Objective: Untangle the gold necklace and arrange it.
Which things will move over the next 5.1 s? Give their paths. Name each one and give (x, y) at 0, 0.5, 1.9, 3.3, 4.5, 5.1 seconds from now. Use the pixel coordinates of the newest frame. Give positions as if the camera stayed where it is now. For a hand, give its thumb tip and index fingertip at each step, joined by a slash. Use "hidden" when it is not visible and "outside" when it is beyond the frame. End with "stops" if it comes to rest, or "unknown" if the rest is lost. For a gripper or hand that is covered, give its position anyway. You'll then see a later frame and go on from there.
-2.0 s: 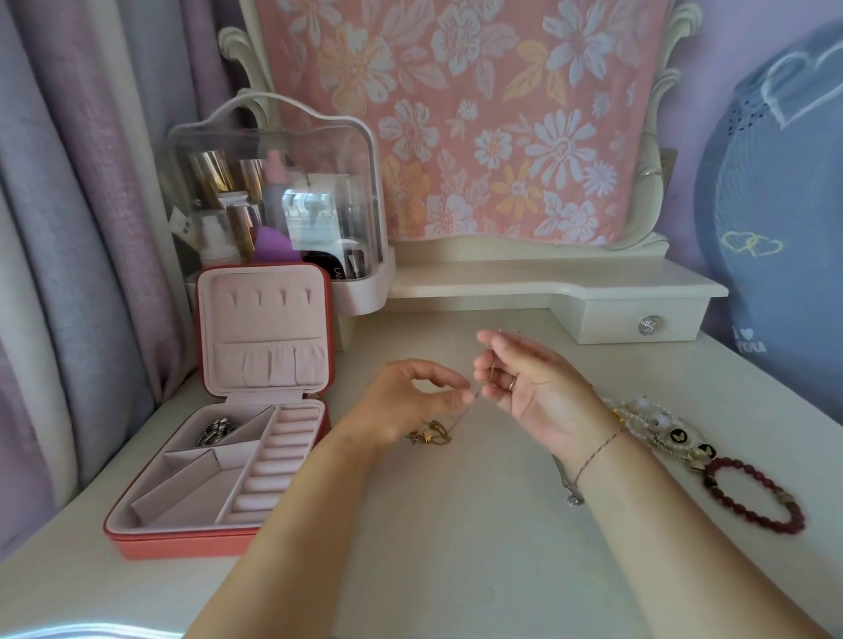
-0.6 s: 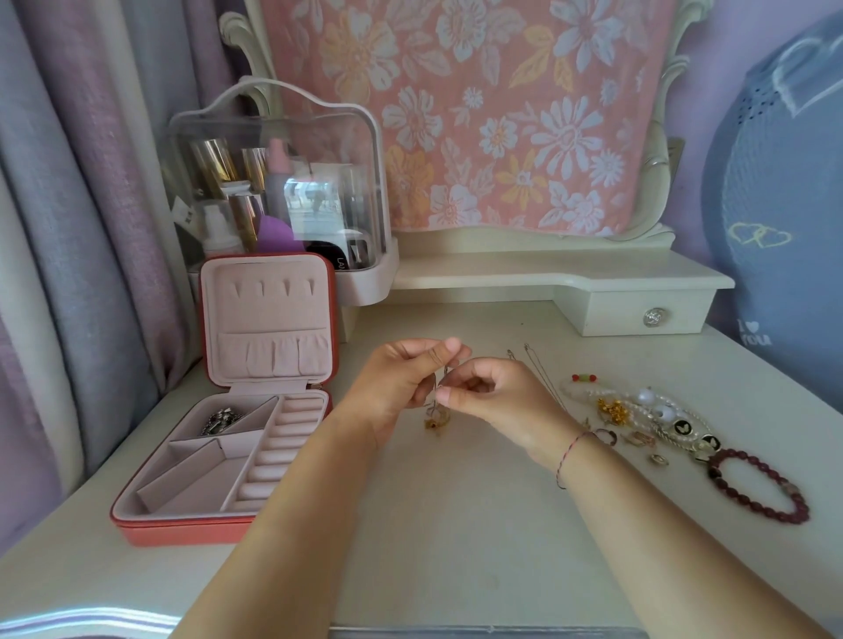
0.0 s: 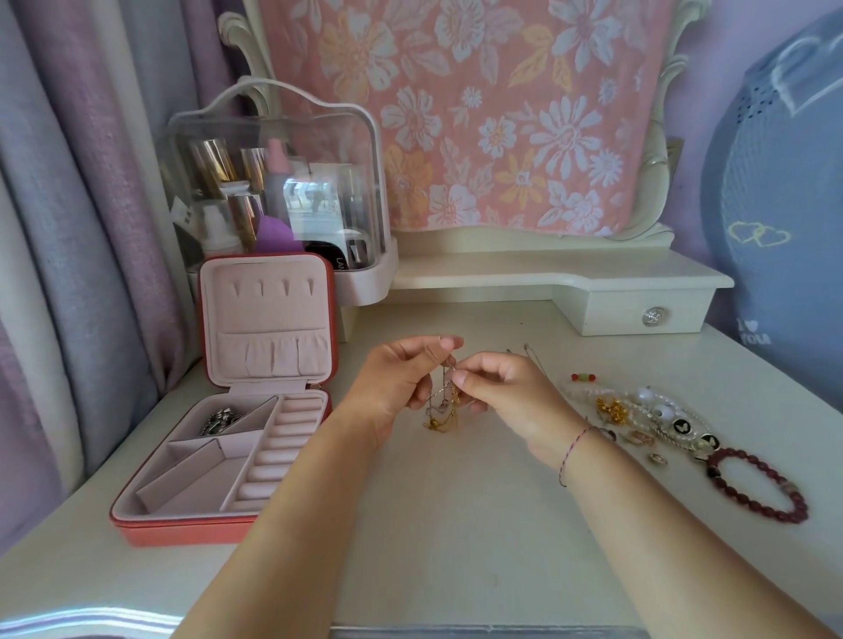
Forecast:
tangled gold and silver necklace chains: (444, 399) (457, 393) (471, 392) (486, 385) (454, 386) (455, 388)
left hand: (451, 342)/(462, 343) (457, 380)/(470, 356) (449, 382)/(470, 369) (471, 373)/(469, 371) (462, 353)/(470, 363) (460, 356)/(464, 360)
right hand: (449, 374)/(447, 377) (464, 362)/(455, 362) (486, 355)/(486, 353) (523, 318)/(523, 327) (505, 318)/(505, 329) (463, 357)/(467, 358)

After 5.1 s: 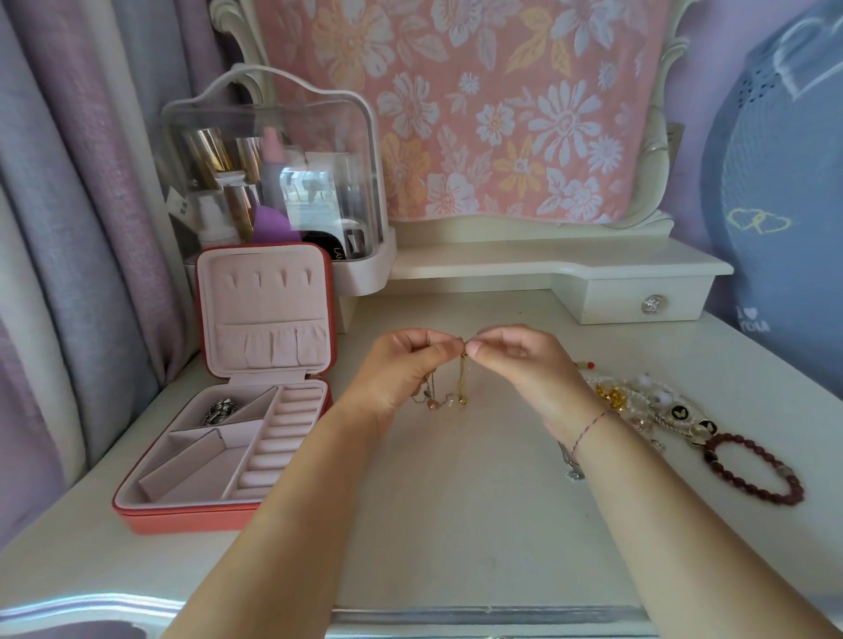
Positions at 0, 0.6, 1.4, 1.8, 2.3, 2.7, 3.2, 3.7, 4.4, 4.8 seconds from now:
left hand: (459, 345)/(463, 349) (460, 351)/(460, 357) (452, 350)/(439, 362) (455, 337)/(460, 352) (466, 355)/(467, 362) (454, 346)/(446, 347) (461, 356)/(456, 360) (455, 350)/(457, 355) (428, 351)/(431, 365) (472, 346)/(464, 366)
right hand: (462, 345)/(465, 346) (470, 341)/(469, 346) (476, 341)/(473, 341) (461, 340)/(465, 354) (472, 344)/(473, 344) (467, 353)/(474, 354) (479, 344)/(481, 341) (478, 337)/(479, 338) (519, 310)/(525, 316) (495, 317)/(496, 322)

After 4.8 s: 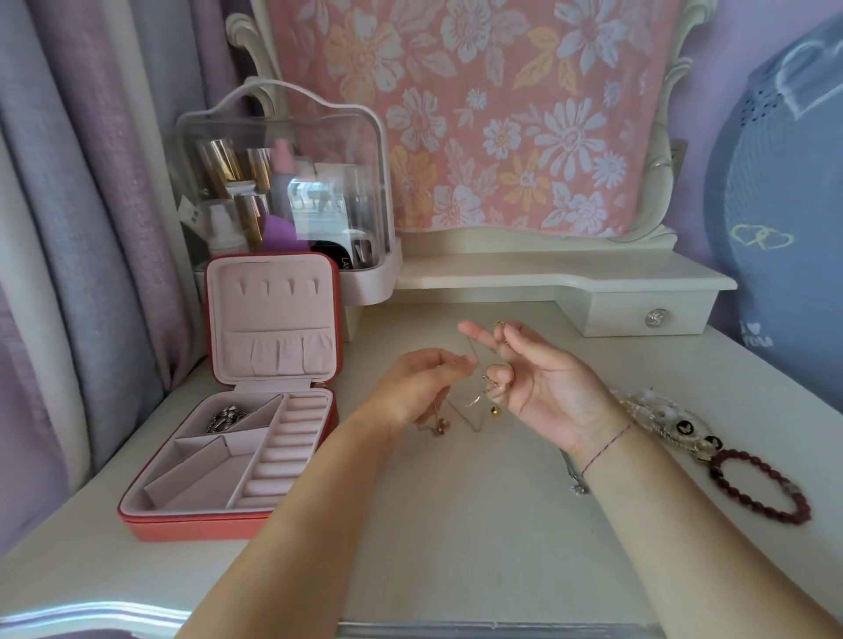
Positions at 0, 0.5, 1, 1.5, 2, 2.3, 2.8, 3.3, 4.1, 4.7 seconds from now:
tangled gold and silver necklace chains: (472, 399) (460, 372) (458, 378) (473, 389) (468, 388) (462, 385) (462, 383) (464, 383) (465, 385) (466, 390)
left hand: (477, 357)/(469, 377) (440, 334)/(441, 348) (427, 329)/(419, 346) (485, 359)/(483, 355) (478, 356)/(480, 360) (474, 358)/(476, 357) (472, 349)/(473, 357) stops
right hand: (502, 329)/(502, 334) (526, 323)/(523, 327) (514, 326)/(514, 331) (516, 319)/(514, 326) (521, 316)/(518, 326) (498, 332)/(508, 352) (479, 347)/(475, 350) (476, 353)/(476, 349) (483, 348)/(482, 357) (485, 361)/(483, 347)

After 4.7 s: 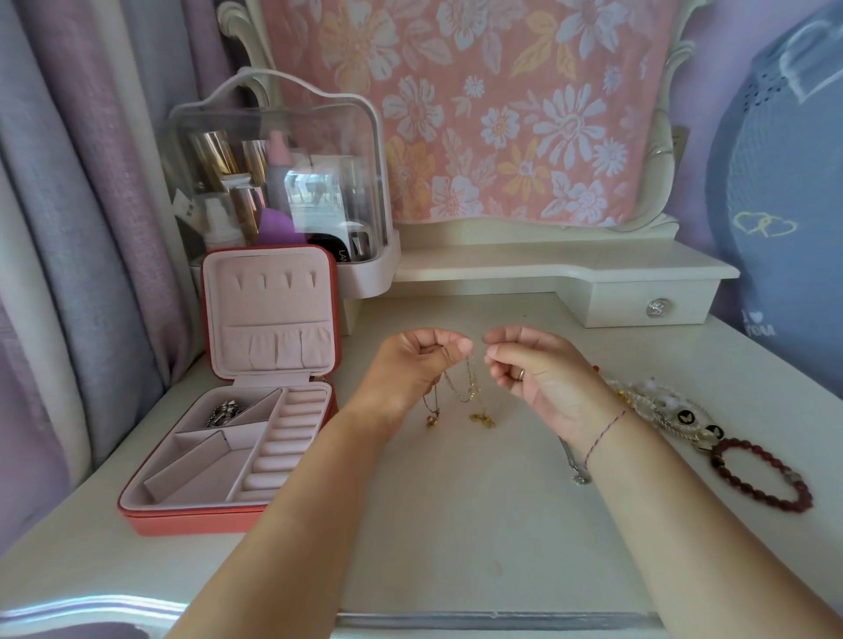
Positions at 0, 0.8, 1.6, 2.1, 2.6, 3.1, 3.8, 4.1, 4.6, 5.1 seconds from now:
tangled gold and silver necklace chains: (465, 382) (461, 348) (479, 373) (478, 380) (472, 377) (463, 382) (460, 378) (461, 376) (461, 367) (469, 371)
left hand: (471, 342)/(471, 348) (447, 329)/(445, 336) (452, 366)/(461, 349) (467, 353)/(479, 365) (472, 347)/(477, 355) (466, 346)/(470, 351) (462, 348)/(467, 330) (467, 350)/(467, 336) (456, 343)/(454, 327) (467, 355)/(479, 343)
right hand: (484, 353)/(482, 339) (499, 336)/(499, 335) (489, 337)/(488, 343) (482, 341)/(479, 349) (487, 340)/(486, 340) (472, 351)/(478, 345) (475, 349)/(474, 346) (470, 354)/(474, 354) (485, 343)/(489, 343) (502, 332)/(515, 331)

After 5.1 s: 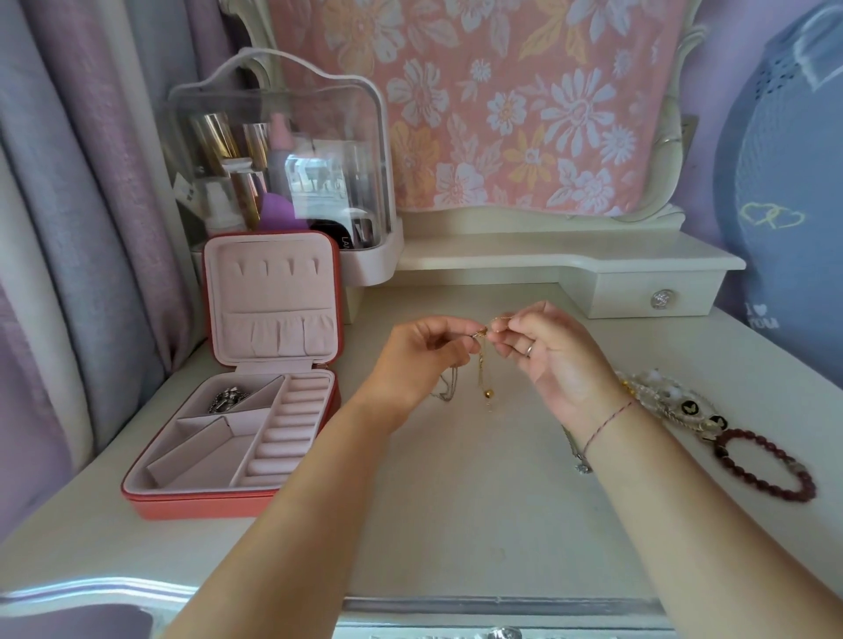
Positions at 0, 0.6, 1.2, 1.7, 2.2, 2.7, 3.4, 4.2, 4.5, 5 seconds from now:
tangled gold and silver necklace chains: (473, 360) (471, 371) (442, 347) (448, 353) (449, 354) (455, 352) (473, 331) (472, 353) (479, 351) (480, 349)
left hand: (471, 344)/(483, 331) (483, 345)/(482, 347) (438, 313)/(434, 321) (447, 316)/(434, 336) (440, 296)/(434, 330) (446, 299)/(441, 327) (458, 320)/(469, 335) (465, 324)/(466, 297) (487, 335)/(491, 335) (455, 314)/(465, 324)
right hand: (506, 320)/(521, 320) (494, 322)/(497, 326) (475, 331)/(499, 364) (522, 295)/(536, 328) (470, 353)/(461, 366) (459, 346)/(463, 357) (523, 289)/(527, 317) (514, 291)/(522, 320) (505, 305)/(492, 326) (527, 287)/(535, 316)

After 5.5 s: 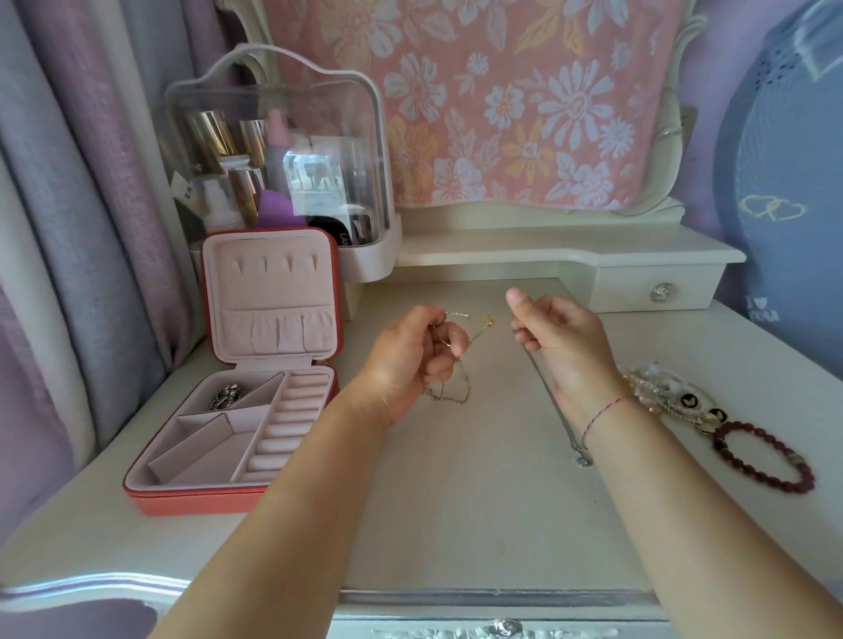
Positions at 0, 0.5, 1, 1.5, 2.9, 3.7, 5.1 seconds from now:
tangled gold and silver necklace chains: (468, 343) (477, 351) (467, 346) (460, 349) (476, 355) (473, 362) (477, 364)
left hand: (440, 316)/(448, 336) (484, 343)/(488, 337) (475, 337)/(476, 334) (462, 315)/(464, 329) (475, 326)/(486, 337) (470, 333)/(474, 344) (467, 341)/(460, 355)
right hand: (509, 287)/(528, 324) (522, 285)/(529, 312) (511, 292)/(514, 318) (479, 324)/(495, 321) (488, 317)/(491, 315) (478, 324)/(478, 321) (481, 336)/(480, 341)

